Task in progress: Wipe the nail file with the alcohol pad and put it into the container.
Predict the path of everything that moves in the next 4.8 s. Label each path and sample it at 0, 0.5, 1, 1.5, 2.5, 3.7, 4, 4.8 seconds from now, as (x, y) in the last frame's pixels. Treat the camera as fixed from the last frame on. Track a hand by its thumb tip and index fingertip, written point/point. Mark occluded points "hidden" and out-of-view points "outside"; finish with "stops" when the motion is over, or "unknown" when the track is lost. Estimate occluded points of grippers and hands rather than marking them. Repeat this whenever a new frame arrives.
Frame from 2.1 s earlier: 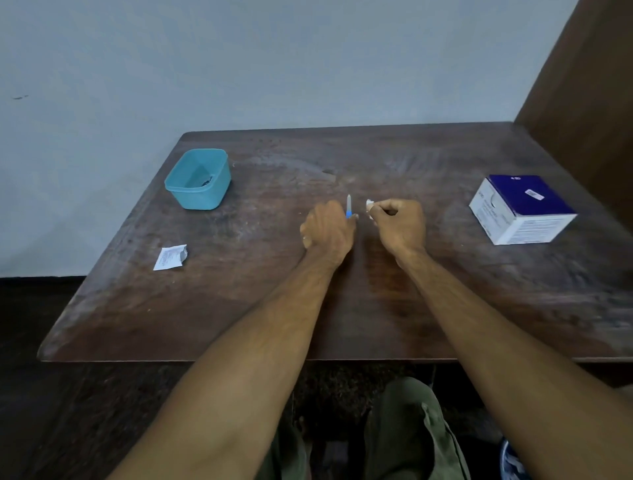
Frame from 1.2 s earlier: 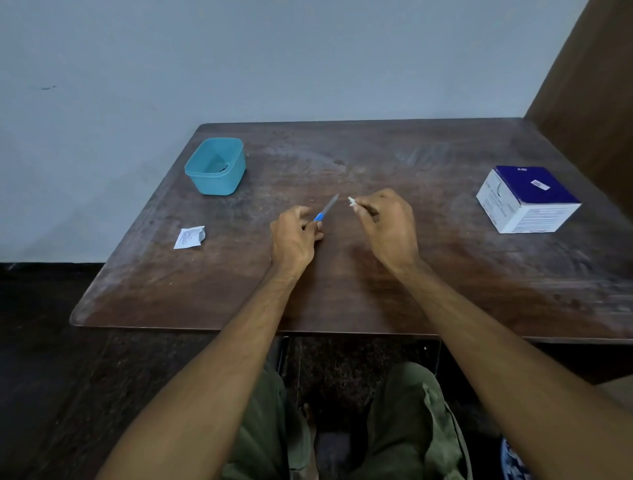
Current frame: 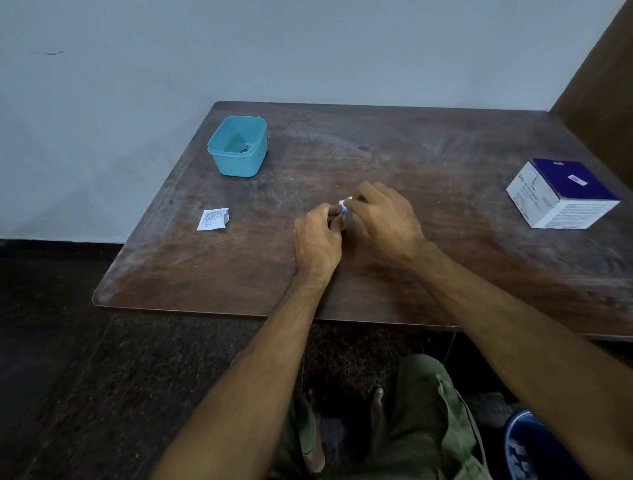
nail file with blue handle: (344, 210) (353, 197) (354, 196) (349, 191) (341, 191) (337, 187) stops
small white alcohol pad: (343, 203) (370, 168) (365, 172) (349, 190) (336, 197) (332, 195) (337, 195) (333, 205)
left hand: (343, 214)/(341, 211) (340, 210)/(347, 211) (340, 209)/(348, 210) (338, 210)/(347, 208) (335, 213)/(340, 202) (329, 206)/(336, 198) (336, 209)/(339, 201) (340, 212)/(340, 207)
right hand: (355, 209)/(355, 209) (373, 166)/(369, 168) (369, 177)/(364, 173) (355, 197)/(350, 192) (346, 203)/(336, 196) (343, 201)/(333, 192) (342, 199)/(337, 195) (346, 217)/(339, 205)

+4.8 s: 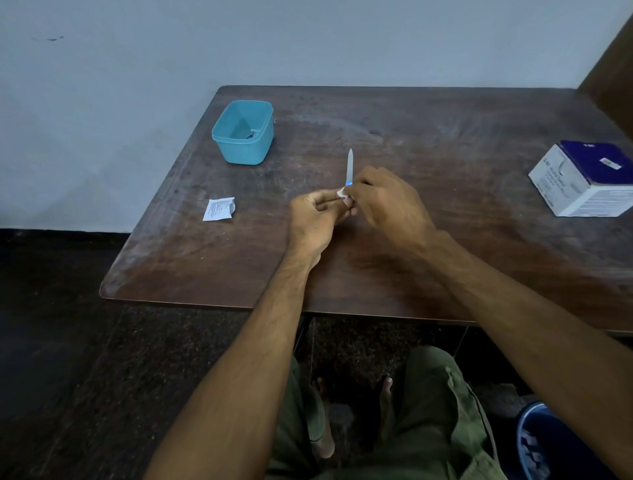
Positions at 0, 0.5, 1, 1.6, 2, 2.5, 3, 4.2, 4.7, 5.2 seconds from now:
nail file with blue handle: (349, 173) (354, 182) (358, 185) (361, 186) (351, 178) (349, 180) (347, 185) (345, 180) stops
small white alcohol pad: (342, 193) (351, 173) (358, 162) (375, 148) (360, 163) (354, 166) (341, 176) (341, 186) (342, 194) (342, 185)
left hand: (351, 201)/(350, 196) (350, 203)/(351, 201) (351, 205)/(352, 202) (351, 208)/(354, 203) (341, 200)/(344, 184) (343, 199)/(348, 196) stops
right hand: (356, 206)/(349, 193) (365, 175)/(362, 174) (375, 163)/(372, 161) (386, 148)/(383, 152) (364, 169)/(361, 165) (364, 169)/(358, 167) (351, 176)/(352, 179) (353, 189)/(346, 185) (353, 200)/(346, 197) (351, 185)/(348, 189)

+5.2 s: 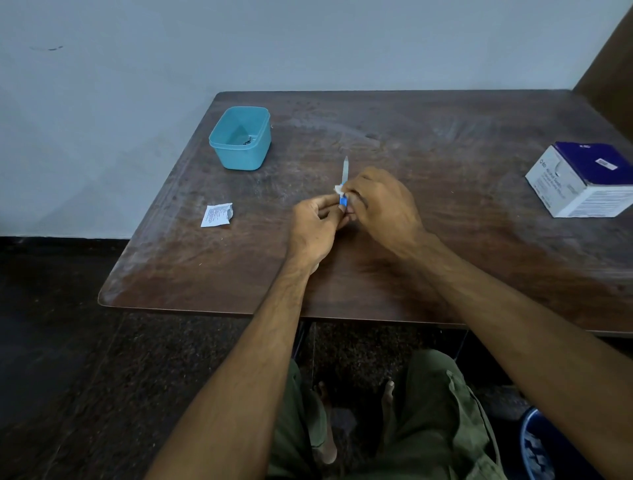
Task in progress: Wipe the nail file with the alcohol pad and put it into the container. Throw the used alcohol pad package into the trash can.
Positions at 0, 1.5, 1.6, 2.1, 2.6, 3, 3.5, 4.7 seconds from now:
nail file with blue handle: (344, 183) (243, 110) (239, 114) (254, 139) hidden hidden hidden hidden
small white alcohol pad: (339, 189) (298, 132) (291, 125) (287, 139) (276, 158) (255, 189) (250, 206) (263, 215)
white printed alcohol pad package: (218, 215) (218, 215) (218, 215) (218, 215) (218, 215) (217, 217) (224, 219) (259, 214)
left hand: (340, 208)/(347, 199) (236, 115)/(233, 131) (232, 113)/(225, 125) (241, 131)/(223, 123) (226, 132)/(219, 153) (222, 210)/(210, 218) (223, 202)/(216, 204) (255, 204)/(258, 205)
right hand: (348, 190)/(345, 194) (302, 134)/(298, 132) (295, 126)/(293, 125) (290, 140)/(287, 139) (281, 161)/(278, 157) (262, 192)/(257, 190) (255, 207)/(249, 207) (266, 208)/(267, 210)

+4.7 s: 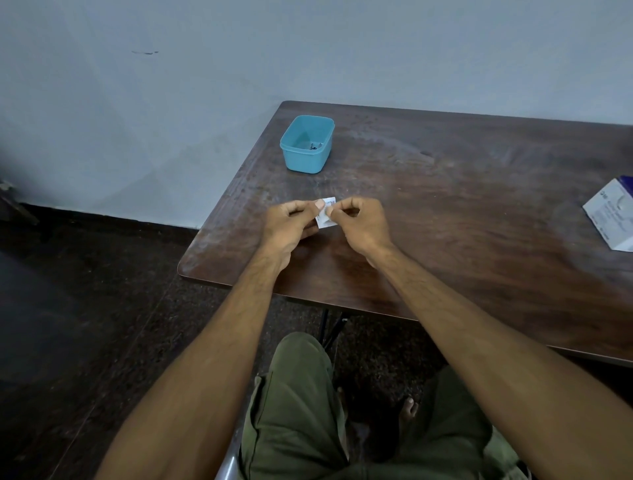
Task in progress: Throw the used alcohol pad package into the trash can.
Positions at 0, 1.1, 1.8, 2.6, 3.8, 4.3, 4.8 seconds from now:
small white alcohol pad: (325, 214) (339, 222) hidden hidden hidden hidden hidden
white printed alcohol pad package: (326, 212) (339, 218) (369, 235) (415, 240) (464, 242) (600, 276) outside
left hand: (321, 203)/(323, 204) (334, 217)/(334, 210) (363, 228)/(363, 229) (407, 239)/(405, 238) (453, 243)/(459, 246) (552, 270)/(559, 264) outside
right hand: (329, 208)/(329, 210) (346, 222)/(348, 215) (374, 225)/(369, 224) (420, 235)/(419, 236) (459, 250)/(457, 242) (595, 275)/(593, 268) outside

